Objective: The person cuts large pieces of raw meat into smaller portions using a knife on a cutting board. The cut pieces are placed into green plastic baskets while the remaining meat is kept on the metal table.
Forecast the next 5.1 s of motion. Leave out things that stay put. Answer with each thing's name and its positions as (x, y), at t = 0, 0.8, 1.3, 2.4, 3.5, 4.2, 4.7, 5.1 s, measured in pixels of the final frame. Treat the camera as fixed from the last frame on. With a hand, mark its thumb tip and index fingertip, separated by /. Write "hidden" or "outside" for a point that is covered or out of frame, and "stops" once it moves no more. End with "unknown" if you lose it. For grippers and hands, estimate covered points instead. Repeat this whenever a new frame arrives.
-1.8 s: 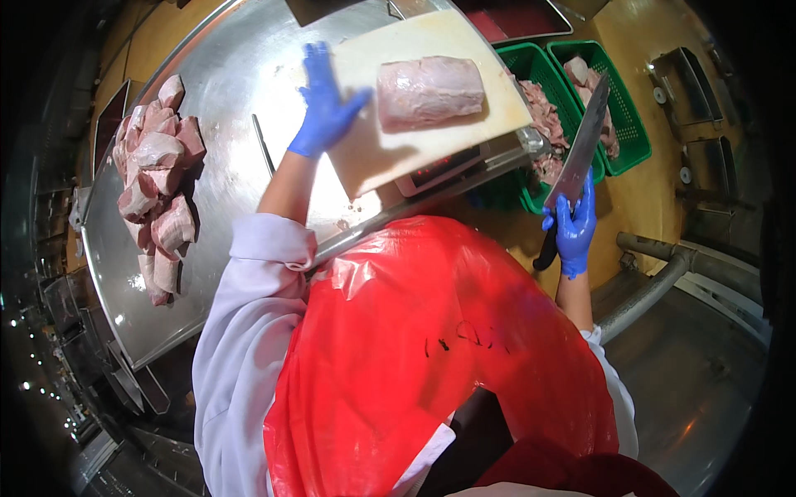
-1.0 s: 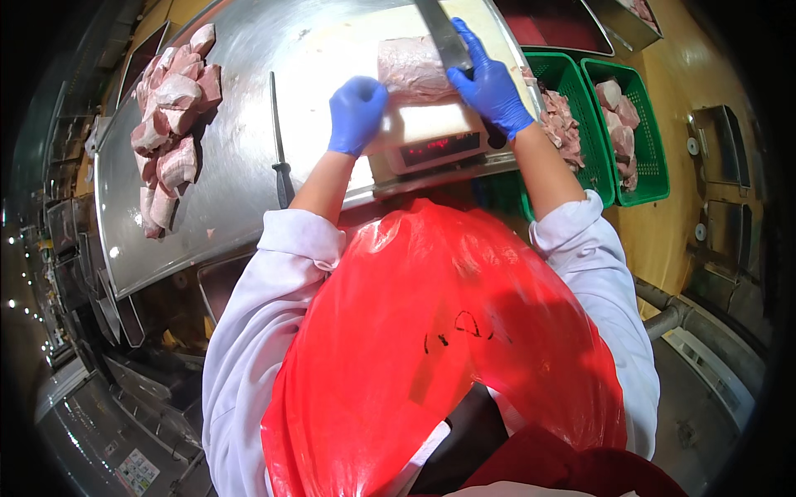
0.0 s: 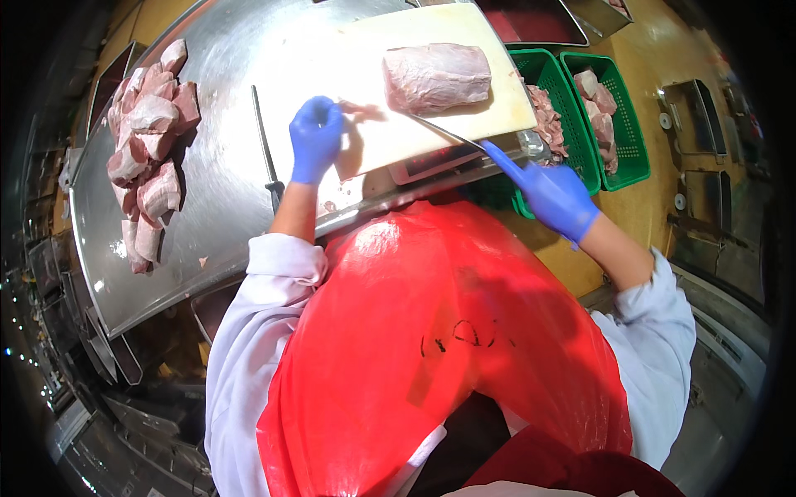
large knife with black handle: (466, 142) (478, 39) (435, 173) (434, 117) (517, 88) (451, 69) (445, 115) (430, 108)
pale pork loin chunk: (437, 78) (440, 73) (433, 70) (433, 70) (442, 75) (453, 80) stops
left hand: (334, 108)/(334, 108) (387, 86)/(388, 81) (355, 68)/(353, 64) (389, 95)/(388, 89) (390, 68)/(374, 68) (393, 88)/(384, 92) (384, 97)/(382, 100) (369, 105)/(367, 104)
right hand: (534, 186)/(494, 148) (471, 54)/(488, 13) (452, 231)/(457, 181) (491, 174)/(448, 123) (512, 109)/(514, 76) (461, 97)/(461, 48) (492, 152)/(459, 105) (489, 138)/(444, 104)

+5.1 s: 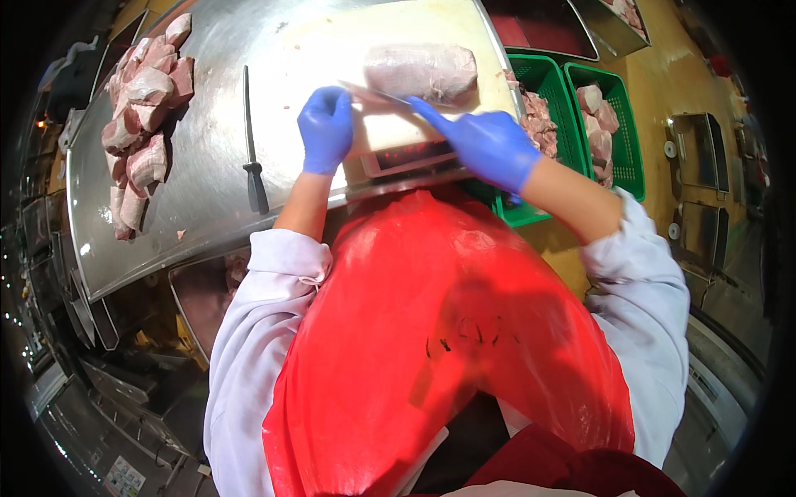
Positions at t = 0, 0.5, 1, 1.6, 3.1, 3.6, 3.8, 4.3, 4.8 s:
large knife with black handle: (402, 102) (503, 95) (466, 48) (475, 162) (398, 72) (432, 130) (449, 139) (412, 94) (507, 137)
pale pork loin chunk: (422, 73) (422, 73) (431, 66) (439, 72) stops
thin pink meat slice: hidden hidden hidden hidden (404, 101) (399, 102) (396, 103) (383, 103) (379, 107)
small meat trimming: (363, 96) (261, 44) hidden hidden hidden hidden hidden hidden hidden
left hand: (344, 95)/(344, 94) (238, 20)/(244, 18) (394, 68)/(387, 68) (366, 86)/(352, 93) (391, 93)/(390, 93) (379, 97)/(376, 95) (369, 102)/(365, 101) (353, 113)/(347, 117) (347, 114)/(343, 114)
right hand: (462, 137)/(416, 99) (496, 125)/(518, 72) (464, 65)/(479, 20) (510, 205)/(492, 167) (417, 127)/(417, 73) (495, 204)/(444, 132) (516, 209)/(468, 143) (469, 141)/(438, 101) (568, 163)/(526, 135)

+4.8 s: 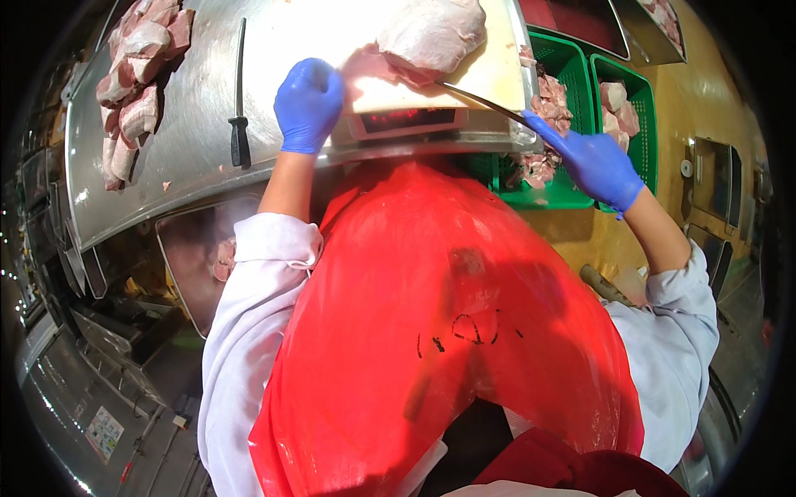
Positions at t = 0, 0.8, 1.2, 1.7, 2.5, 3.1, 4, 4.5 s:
large knife with black handle: (510, 114) (427, 80) (448, 103) (384, 34) (535, 152) (543, 103) (565, 158) (524, 80)
pale pork loin chunk: (433, 37) (433, 37) (433, 37) (433, 37) (433, 37) (433, 37) (435, 13) (401, 39)
thin pink meat slice: (368, 66) (367, 67) (370, 62) (384, 62) (161, 157) hidden hidden hidden
left hand: (332, 72)/(328, 71) (392, 90)/(391, 86) (364, 77)/(363, 67) (376, 84)/(371, 77) (157, 143)/(164, 138) (200, 126)/(161, 118) (456, 14)/outside (357, 16)/outside
right hand: (576, 154)/(531, 115) (501, 133)/(454, 84) (496, 177)/(472, 115) (410, 111)/(413, 55) (525, 194)/(556, 154) (533, 143)/(563, 102) (544, 192)/(580, 163) (505, 110)/(519, 85)

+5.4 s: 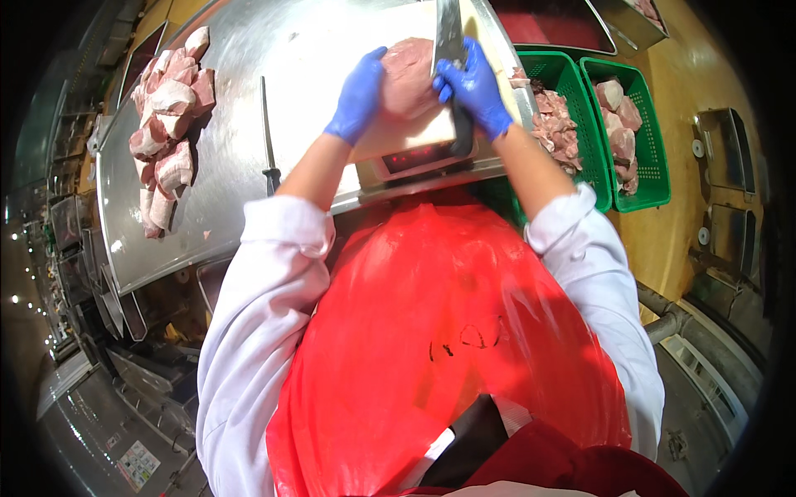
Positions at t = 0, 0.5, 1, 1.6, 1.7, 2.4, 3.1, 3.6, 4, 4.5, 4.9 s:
large knife with black handle: (450, 50) (411, 113) (483, 157) (425, 86) (414, 96) (425, 189) (566, 223) (567, 173) (475, 103) (425, 115) (415, 216)
pale pork loin chunk: (409, 78) (412, 80) (412, 80) (412, 80) (412, 80) (412, 80) (412, 80) (427, 104) stops
left hand: (374, 64)/(382, 54) (297, 89)/(297, 74) (378, 119)/(377, 108) (381, 107)/(376, 96) (372, 105)/(372, 96) (297, 72)/(297, 68) (366, 26)/(435, 41) (449, 83)/(414, 53) (399, 98)/(381, 79) (321, 112)/(291, 59) (328, 96)/(319, 54)
right hand: (438, 67)/(448, 44) (429, 154)/(428, 99) (477, 208)/(497, 158) (420, 119)/(442, 69) (416, 128)/(432, 76) (427, 250)/(446, 190) (540, 246)/(585, 218) (553, 203)/(584, 165) (473, 129)/(489, 80) (428, 144)/(443, 91) (425, 260)/(433, 211)

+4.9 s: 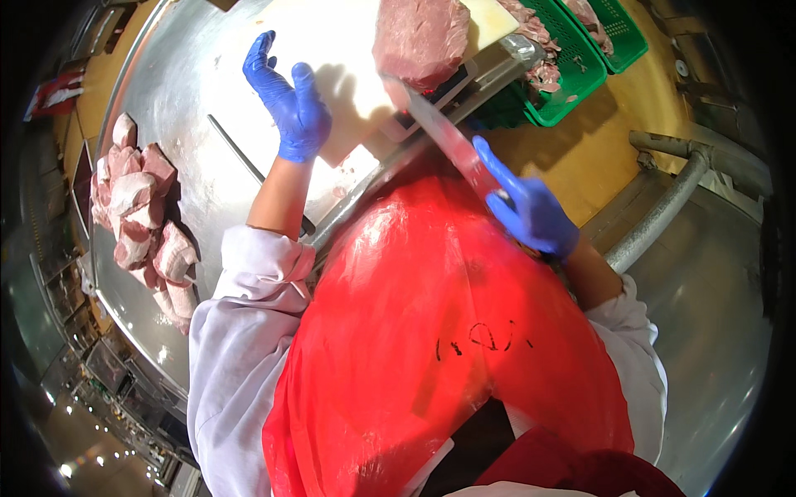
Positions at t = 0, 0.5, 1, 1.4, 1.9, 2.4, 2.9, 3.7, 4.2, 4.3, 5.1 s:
large knife with black handle: (466, 155) (640, 93) (594, 75) (614, 133) (644, 136) (636, 161) (634, 108) outside (569, 38) (561, 36) (613, 66)
pale pork loin chunk: (420, 41) (420, 41) (430, 22) (386, 9) outside outside hidden hidden hidden hidden hidden
oblong pork loin chunk with fat stripes: (174, 253) (174, 253) (174, 253) (174, 253) (174, 253) (174, 253) (174, 253) (168, 256) (194, 239) (192, 218) (385, 15)
left hand: (309, 67)/(269, 34) (366, 92)/(330, 63) (437, 92)/(443, 40) (357, 34)/(339, 10) outside outside (589, 36)/outside (175, 230)/(189, 267) (197, 238)/(192, 232) (208, 211)/(188, 201) (370, 92)/(305, 49)
right hand: (498, 198)/(485, 142) (611, 117)/(650, 67) (589, 103)/(610, 73) (605, 156)/(628, 133) (636, 156)/(656, 137) (628, 183)/(644, 163) (626, 129)/(640, 107) (543, 5)/outside (556, 59)/(578, 26) (554, 56)/(577, 24) (605, 84)/(618, 57)

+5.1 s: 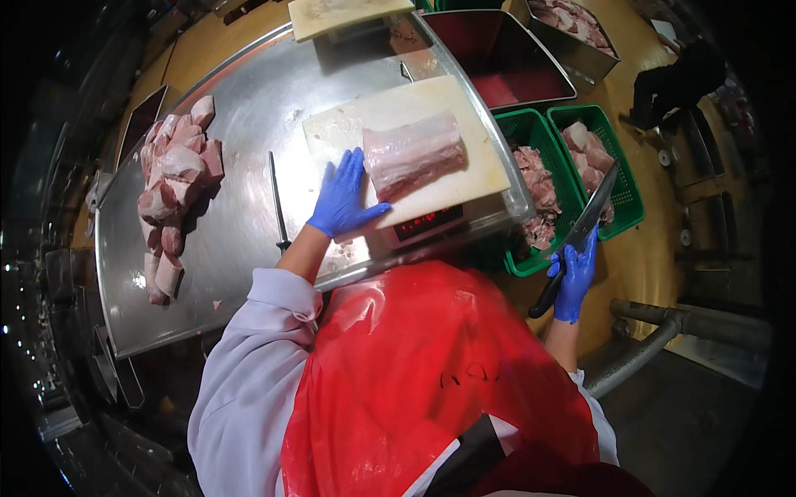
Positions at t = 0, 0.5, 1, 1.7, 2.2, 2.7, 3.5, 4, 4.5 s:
large knife with black handle: (581, 230) (534, 160) (411, 148) (351, 180) (503, 203) (433, 135) (391, 172) (423, 181) (547, 206)
oblong pork loin chunk with fat stripes: (414, 155) (420, 157) (420, 157) (420, 157) (420, 157) (398, 155) (408, 137) stops
thin pink meat slice: hidden hidden hidden hidden hidden hidden (381, 168) (370, 168) (487, 86)
left hand: (388, 202)/(361, 149) (382, 182)/(372, 184) (380, 186)/(376, 191) (383, 197)/(379, 200) (287, 187)/(284, 186) (374, 144)/(376, 131) (372, 164)/(369, 157) (348, 166)/(346, 159) (461, 92)/(454, 67)
right hand: (567, 244)/(590, 223) (521, 183)/(531, 160) (423, 174)/(419, 129) (396, 191)/(360, 175) (545, 220)/(515, 194) (425, 148)/(438, 110) (431, 218)/(410, 172) (470, 216)/(434, 182) (547, 242)/(558, 200)

